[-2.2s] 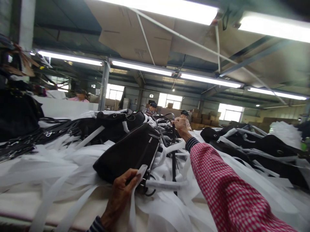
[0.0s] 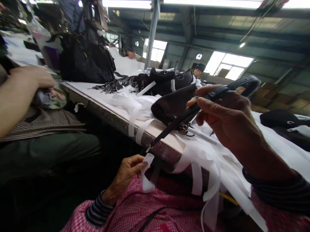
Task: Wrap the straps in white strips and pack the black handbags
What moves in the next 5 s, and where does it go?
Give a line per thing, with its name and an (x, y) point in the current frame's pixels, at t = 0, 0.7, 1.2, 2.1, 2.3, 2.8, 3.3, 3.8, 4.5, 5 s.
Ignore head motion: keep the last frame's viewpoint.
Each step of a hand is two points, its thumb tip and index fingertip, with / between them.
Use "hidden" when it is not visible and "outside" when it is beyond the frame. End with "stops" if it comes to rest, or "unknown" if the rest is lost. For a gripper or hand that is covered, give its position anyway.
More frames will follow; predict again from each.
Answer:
black bag strap: (196, 107) (199, 107) (195, 108) (232, 115) (232, 124) (213, 125) (201, 139) (203, 126) (203, 111) (205, 126)
white wrapping strip: (147, 173) (148, 170) (150, 165) (164, 175) (164, 175) (170, 160) (165, 159) (170, 148) (172, 137) (150, 172)
left hand: (148, 163)/(149, 165) (150, 163)/(150, 165) (152, 161)/(154, 164) (184, 172)/(171, 170) (185, 177)/(173, 173) (192, 166)/(181, 167) (185, 161)/(178, 164) (194, 155)/(178, 157) (200, 145)/(181, 140) (187, 164)/(186, 154)
right hand: (196, 100)/(197, 93) (202, 99)/(203, 91) (190, 102)/(192, 95) (256, 107)/(237, 95) (256, 119)/(235, 102) (214, 127)/(212, 123) (198, 149)/(189, 138) (217, 125)/(217, 131) (208, 117)/(210, 125) (209, 130)/(206, 130)

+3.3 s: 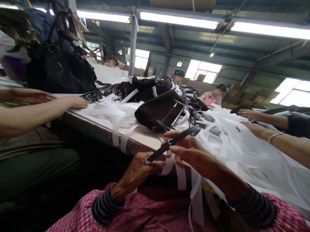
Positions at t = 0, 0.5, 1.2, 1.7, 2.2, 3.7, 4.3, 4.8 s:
black bag strap: (177, 139) (175, 127) (172, 114) (174, 127) (176, 123) (168, 133) (176, 103) (172, 92)
white wrapping strip: (147, 163) (150, 151) (149, 141) (128, 178) (126, 194) (151, 152) (136, 164) (100, 182)
left hand: (165, 161)/(160, 166) (170, 154)/(158, 159) (172, 145)/(158, 143) (162, 163)/(163, 155) (161, 182)/(150, 177) (160, 152)/(156, 160) (150, 131)/(157, 134) (134, 142)/(136, 135)
right hand: (171, 148)/(165, 139) (181, 125)/(182, 130) (172, 119)/(175, 126) (175, 130)/(173, 131) (179, 135)/(175, 138) (169, 132)/(174, 133) (161, 109)/(161, 113) (110, 99)/(129, 107)

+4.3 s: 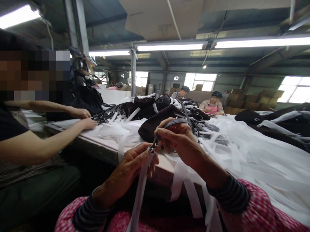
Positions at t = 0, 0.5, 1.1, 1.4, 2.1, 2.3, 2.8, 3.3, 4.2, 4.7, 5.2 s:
black bag strap: (172, 122) (165, 117) (168, 115) (174, 117) (170, 122) (170, 124) (169, 128) (141, 122) (62, 117) (69, 117) (113, 98)
white wrapping strip: (141, 187) (108, 209) (115, 203) (127, 163) (134, 168) (119, 202) (119, 198) (104, 185) outside hidden (33, 206)
left hand: (152, 151)/(159, 153) (137, 163)/(139, 156) (143, 162)/(143, 157) (142, 160)/(138, 150) (149, 166)/(148, 166) (146, 168)/(147, 168) (147, 162)/(149, 168) (127, 140)/(134, 148) unknown
right hand: (158, 131)/(159, 133) (116, 131)/(131, 135) (130, 130)/(147, 141) (135, 128)/(147, 135) (139, 135)/(149, 137) (137, 137)/(148, 141) (132, 146)/(143, 147) (152, 112)/(153, 114) (38, 104)/(65, 123) (38, 105)/(68, 123) (112, 73)/(121, 84)

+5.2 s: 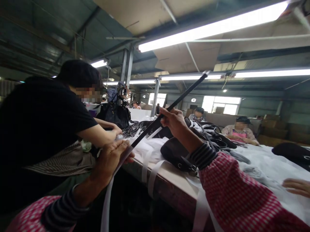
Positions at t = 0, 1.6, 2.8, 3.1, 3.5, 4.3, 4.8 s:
black bag strap: (157, 121) (155, 128) (176, 181) (173, 181) (161, 156) (154, 194) (149, 179)
white wrapping strip: (110, 184) (155, 128) (176, 181) (173, 181) (161, 156) (154, 194) (149, 179)
left hand: (133, 141)/(132, 149) (172, 75)/(169, 79) (149, 176)/(154, 177) (151, 172)/(152, 187) (147, 140)/(146, 149) (149, 192)/(148, 203) (147, 178)/(144, 196)
right hand: (159, 106)/(162, 112) (167, 72)/(167, 81) (164, 157)/(167, 159) (167, 165)/(161, 159) (158, 154)/(154, 151) (161, 201)/(159, 194) (153, 178)/(152, 185)

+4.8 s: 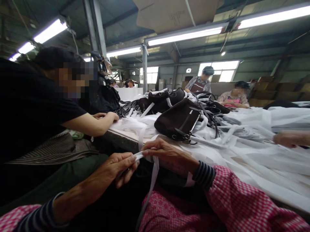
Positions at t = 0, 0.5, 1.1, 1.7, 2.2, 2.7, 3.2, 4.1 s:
black bag strap: (139, 156) (132, 127) (144, 157) (135, 121) (138, 147) (132, 121) (154, 122) (177, 145)
white wrapping strip: (139, 156) (132, 127) (144, 157) (135, 121) (138, 147) (132, 121) (154, 122) (177, 145)
left hand: (137, 156)/(137, 171) (132, 115)/(139, 117) unknown
right hand: (142, 156)/(144, 160) (136, 145)/(131, 149) (151, 153)/(150, 152) (137, 162)/(136, 161) (162, 173)/(154, 158) (153, 132)/(144, 138) (159, 159)/(155, 166) (186, 152)/(182, 148)

